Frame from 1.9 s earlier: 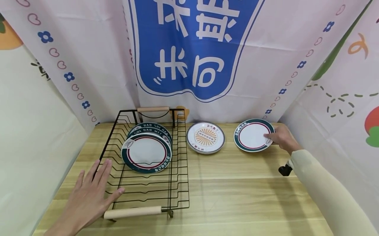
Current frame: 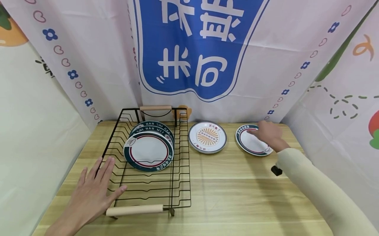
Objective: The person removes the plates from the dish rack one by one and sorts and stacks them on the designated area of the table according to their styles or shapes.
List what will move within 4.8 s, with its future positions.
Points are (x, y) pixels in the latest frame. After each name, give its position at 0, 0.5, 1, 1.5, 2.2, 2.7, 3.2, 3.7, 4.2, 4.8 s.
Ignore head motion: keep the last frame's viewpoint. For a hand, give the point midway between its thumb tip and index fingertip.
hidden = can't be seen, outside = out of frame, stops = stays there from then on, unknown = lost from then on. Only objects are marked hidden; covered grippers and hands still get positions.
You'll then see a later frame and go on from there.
green-rimmed plate with red ring and sticker: (148, 152) (148, 152) (148, 152) (148, 152) (148, 152) (148, 146) (152, 134) (166, 126) (195, 115) (234, 116)
right hand: (246, 132) (200, 123) (162, 131) (153, 143) (153, 142) (154, 138) (159, 128) (174, 118) (202, 111) (241, 115)

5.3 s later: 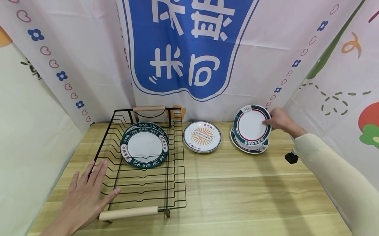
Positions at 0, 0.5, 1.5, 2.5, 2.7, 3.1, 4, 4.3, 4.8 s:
green-rimmed plate with red ring and sticker: (252, 125) (256, 132) (253, 138) (247, 137) stops
right hand: (258, 123) (264, 130) (262, 144) (254, 137) (250, 133) (230, 127) (154, 133) (147, 135) (144, 137)

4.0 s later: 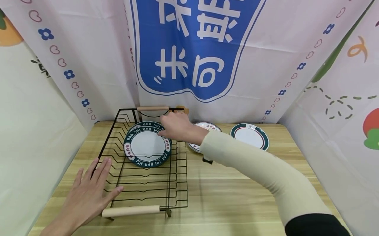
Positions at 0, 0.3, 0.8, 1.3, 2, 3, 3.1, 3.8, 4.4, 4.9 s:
green-rimmed plate with white lettering: (147, 147) (147, 147) (147, 146) (147, 145) (151, 129) (218, 132) (223, 138) (225, 172) (218, 179) (216, 182)
right hand: (158, 132) (151, 135) (147, 136) (146, 132) (157, 122) (226, 130) (231, 135) (232, 166) (227, 175) (226, 180)

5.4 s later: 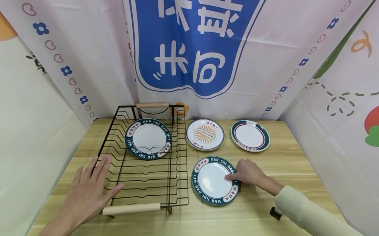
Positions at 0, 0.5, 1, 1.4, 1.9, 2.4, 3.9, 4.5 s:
green-rimmed plate with white lettering: (148, 139) (148, 139) (148, 139) (148, 139) (148, 139) (148, 139) (174, 120) (218, 138)
right hand: (227, 178) (220, 158) (185, 132) (159, 122) (146, 126) (147, 123) (179, 111) (223, 129)

